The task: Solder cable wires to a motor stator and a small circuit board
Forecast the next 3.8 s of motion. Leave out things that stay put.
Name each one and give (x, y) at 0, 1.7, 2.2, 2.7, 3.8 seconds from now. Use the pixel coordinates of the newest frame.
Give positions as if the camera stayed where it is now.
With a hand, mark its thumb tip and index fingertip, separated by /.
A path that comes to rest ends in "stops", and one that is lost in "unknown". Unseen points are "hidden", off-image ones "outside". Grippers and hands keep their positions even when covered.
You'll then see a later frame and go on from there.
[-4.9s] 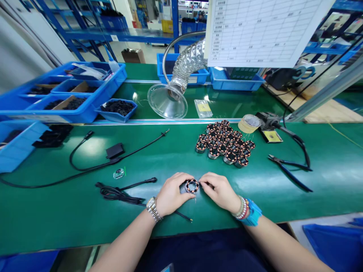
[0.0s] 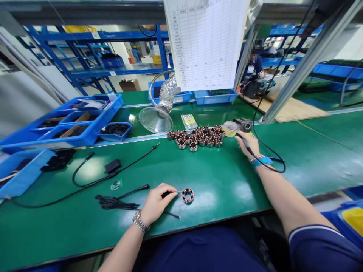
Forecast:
soldering iron: (245, 142) (186, 173) (189, 177) (205, 174) (194, 176)
right hand: (237, 136)/(238, 134) (191, 197)/(188, 186) (194, 189)/(192, 181) (207, 188)/(206, 182) (199, 185)/(196, 182)

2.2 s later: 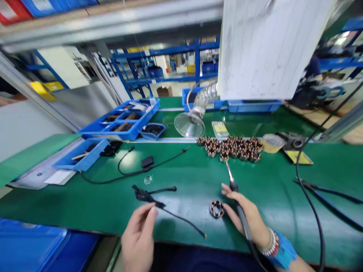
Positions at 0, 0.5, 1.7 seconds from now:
soldering iron: (235, 193) (255, 194) (238, 190)
left hand: (159, 207)/(159, 204) (188, 194)/(188, 191) (193, 192)/(196, 190)
right hand: (225, 203)/(225, 194) (243, 207)/(244, 200) (231, 200)/(229, 196)

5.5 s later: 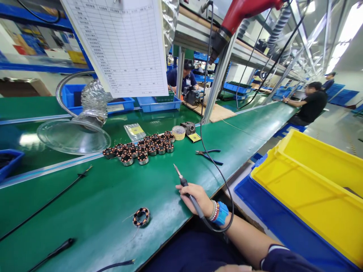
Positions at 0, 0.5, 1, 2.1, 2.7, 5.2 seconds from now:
soldering iron: (186, 186) (185, 186) (172, 186) (146, 204) (145, 205) (213, 174)
right hand: (182, 198)/(180, 198) (182, 200)/(180, 197) (169, 205)/(167, 198) (142, 227)/(136, 218) (142, 226)/(136, 218) (207, 189)/(209, 186)

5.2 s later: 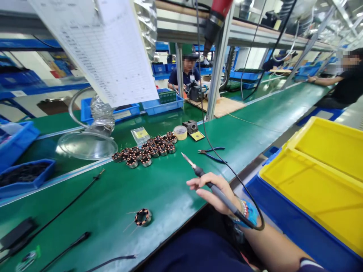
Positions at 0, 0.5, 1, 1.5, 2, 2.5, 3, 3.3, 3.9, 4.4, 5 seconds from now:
soldering iron: (204, 177) (176, 192) (173, 188) (146, 202) (145, 203) (146, 203) (146, 203) (146, 203) (146, 203) (147, 202) (207, 156)
right hand: (198, 193)/(199, 190) (172, 208)/(171, 207) (170, 202)/(167, 200) (141, 226)/(136, 216) (142, 225)/(136, 216) (142, 224)/(136, 216) (142, 225)/(137, 217) (142, 224)/(137, 216) (143, 224)/(138, 217) (142, 224)/(138, 217) (207, 161)/(201, 158)

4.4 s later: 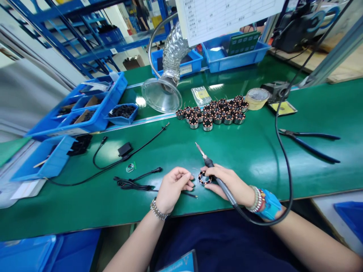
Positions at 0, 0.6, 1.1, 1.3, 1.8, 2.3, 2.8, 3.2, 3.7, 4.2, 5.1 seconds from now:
soldering iron: (213, 168) (305, 141) (241, 165) (249, 168) (231, 167) (229, 167) (252, 159) (214, 169) stops
blue-handled cutting pliers: (306, 141) (298, 136) (230, 167) (231, 167) (216, 175) (215, 175) (236, 165) (249, 167) stops
left hand: (192, 173)/(190, 176) (196, 169)/(195, 172) (197, 171)/(196, 173) (197, 171)/(196, 173) (197, 172)/(196, 173) (197, 171)/(196, 173) (191, 176)/(189, 174) (194, 169)/(192, 176) (197, 176)/(191, 180) (197, 168)/(193, 173) (197, 191)/(194, 196)
right hand: (206, 185)/(203, 177) (300, 148)/(288, 141) (231, 183)/(231, 170) (236, 181)/(238, 168) (226, 185)/(221, 176) (225, 183)/(220, 176) (242, 174)/(241, 164) (208, 189)/(205, 176) (206, 187)/(202, 176) stops

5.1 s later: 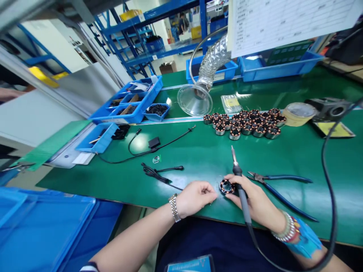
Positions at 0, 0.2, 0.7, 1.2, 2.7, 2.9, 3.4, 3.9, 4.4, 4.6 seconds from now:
soldering iron: (239, 179) (239, 178) (243, 176) (248, 177) (280, 154) (254, 149) (345, 192) (223, 210) (269, 207) (234, 211)
short black cable with plug: (171, 168) (171, 168) (171, 168) (168, 167) (160, 145) stops
solder wire: hidden hidden hidden hidden (138, 73) (162, 85) (89, 158) (128, 210) (164, 205) (215, 221)
left hand: (219, 196)/(215, 199) (220, 195)/(215, 198) (188, 190)/(190, 185) (173, 174)/(174, 171) (115, 33)/(135, 51) (153, 53)/(173, 77) (74, 136)/(74, 145) (106, 183)/(110, 200) (133, 184)/(130, 178) (199, 221)/(203, 215)
right hand: (229, 194)/(227, 182) (229, 194)/(227, 182) (233, 193)/(232, 180) (235, 196)/(236, 180) (246, 167)/(256, 159) (225, 157)/(235, 144) (313, 222)/(317, 217) (222, 245)/(220, 238) (258, 228)/(256, 225) (236, 230)/(226, 231)

